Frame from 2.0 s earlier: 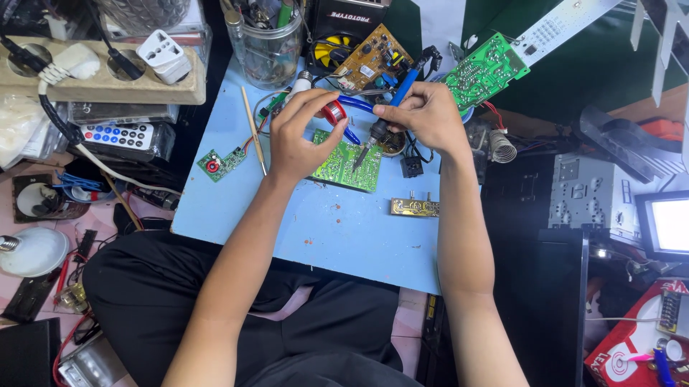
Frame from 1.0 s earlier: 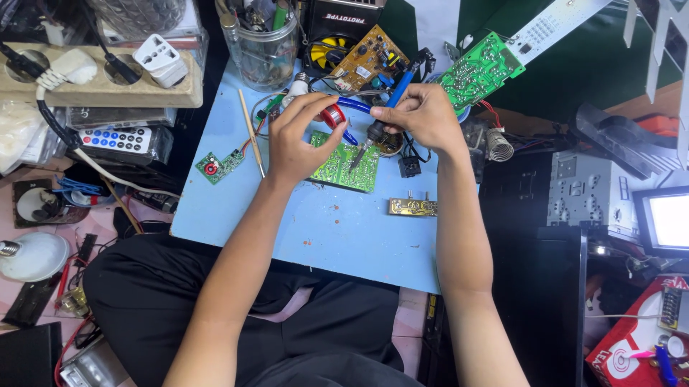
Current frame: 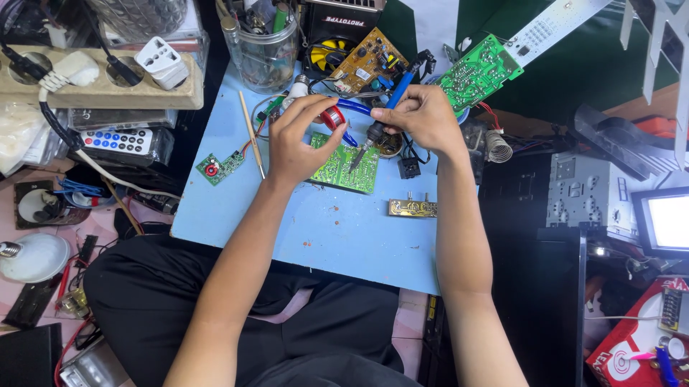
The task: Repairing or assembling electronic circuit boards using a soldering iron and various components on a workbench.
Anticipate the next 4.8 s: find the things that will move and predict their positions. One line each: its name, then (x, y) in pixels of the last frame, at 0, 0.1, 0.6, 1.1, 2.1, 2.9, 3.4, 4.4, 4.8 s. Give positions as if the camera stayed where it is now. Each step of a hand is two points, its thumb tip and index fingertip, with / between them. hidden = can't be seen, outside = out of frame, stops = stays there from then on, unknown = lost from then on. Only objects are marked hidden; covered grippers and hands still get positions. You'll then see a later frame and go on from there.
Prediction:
right hand: (376, 113)/(390, 114) (377, 113)/(393, 113) (380, 113)/(393, 113) (377, 112)/(394, 116) (380, 111)/(396, 118) (381, 105)/(396, 110) (381, 106)/(395, 106) (376, 104)/(376, 96) (382, 104)/(388, 98)

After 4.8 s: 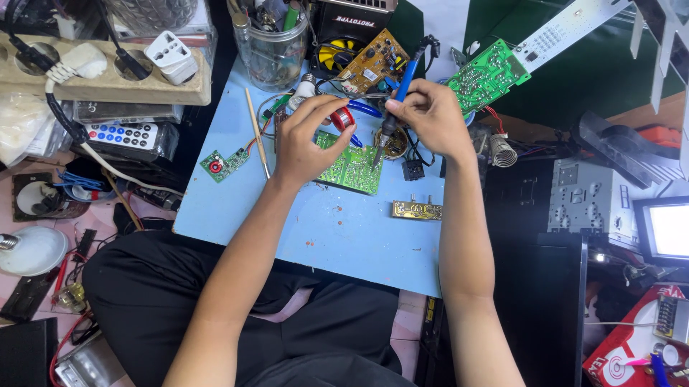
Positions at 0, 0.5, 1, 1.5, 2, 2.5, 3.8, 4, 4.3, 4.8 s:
blue soldering iron: (398, 101) (401, 95) (412, 88) (430, 86) (431, 87) (418, 91) stops
red solder wire spool: (342, 118) (342, 119) (344, 118) (338, 106) (349, 122) (353, 128) stops
left hand: (351, 123)/(348, 103) (352, 124)/(347, 102) (353, 125)/(349, 101) (343, 113)/(342, 89) (357, 131)/(356, 107) (359, 135)/(360, 112) (364, 145)/(362, 116) stops
right hand: (390, 105)/(396, 100) (391, 97)/(399, 95) (401, 87)/(408, 85) (424, 77)/(424, 80) (427, 81)/(425, 84) (407, 91)/(414, 89) (401, 90)/(427, 102) stops

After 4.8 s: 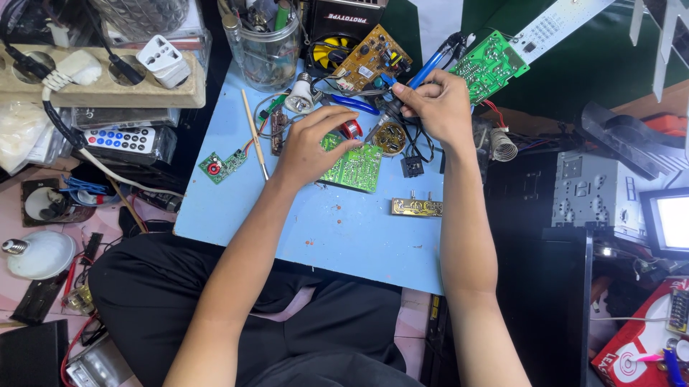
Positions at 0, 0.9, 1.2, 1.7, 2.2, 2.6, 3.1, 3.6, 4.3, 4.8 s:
right hand: (396, 86)/(424, 96) (395, 86)/(423, 98) (396, 85)/(423, 98) (393, 86)/(417, 99) (387, 90)/(410, 97) (388, 88)/(411, 99) (392, 87)/(412, 96) (387, 88)/(411, 98) (389, 89)/(408, 97) (393, 86)/(418, 97)

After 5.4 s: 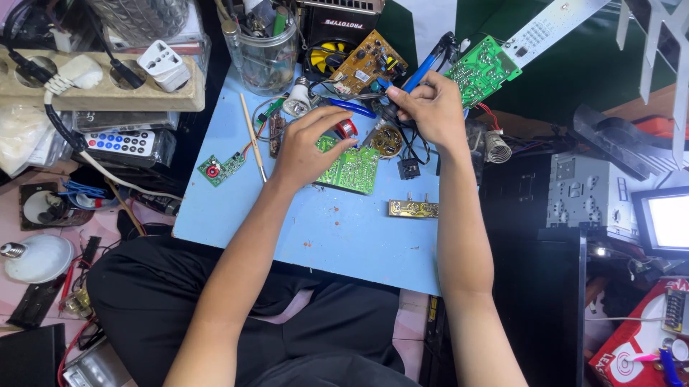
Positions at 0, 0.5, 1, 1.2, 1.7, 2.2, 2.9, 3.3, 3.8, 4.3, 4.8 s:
right hand: (390, 90)/(423, 99) (398, 98)/(400, 92) (402, 102)/(406, 93) (409, 101)/(408, 92) (410, 101)/(410, 94) (401, 99)/(406, 93) (393, 95)/(404, 97) (395, 94)/(410, 98) (392, 97)/(400, 96) (400, 94)/(406, 92) (398, 96)/(407, 93)

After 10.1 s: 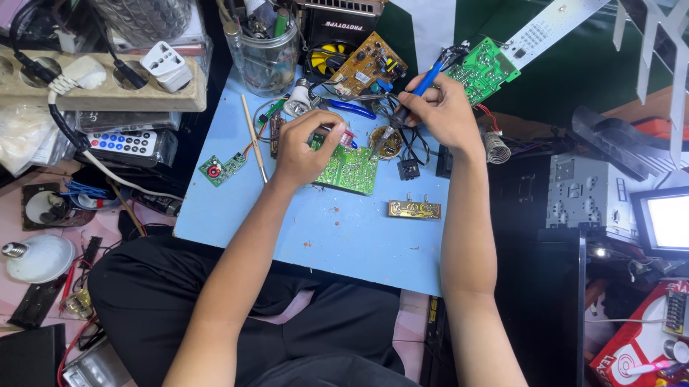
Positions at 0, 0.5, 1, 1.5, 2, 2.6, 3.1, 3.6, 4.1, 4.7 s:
blue soldering iron: (415, 96) (429, 94) (433, 106) (426, 107) (415, 114) (412, 118) (415, 124) (412, 123) (415, 107) (434, 90)
red solder wire spool: (342, 137) (358, 117) (404, 95) (407, 102) (396, 108) (392, 118) (397, 122) (394, 123) (400, 97) (338, 93)
left hand: (342, 127)/(345, 127) (344, 108)/(349, 110) (396, 78)/(400, 80) (406, 73)/(404, 78) (397, 70)/(397, 67) (394, 75)/(391, 67) (399, 86)/(400, 74) (401, 79)/(399, 69) (399, 112)/(391, 80) (335, 102)/(346, 79)
right hand: (402, 94)/(410, 91) (410, 96)/(420, 91) (412, 121)/(410, 94) (400, 119)/(406, 101) (389, 126)/(394, 112) (386, 137)/(390, 122) (391, 139)/(395, 123) (391, 140)/(394, 125) (394, 118)/(398, 98) (419, 83)/(420, 88)

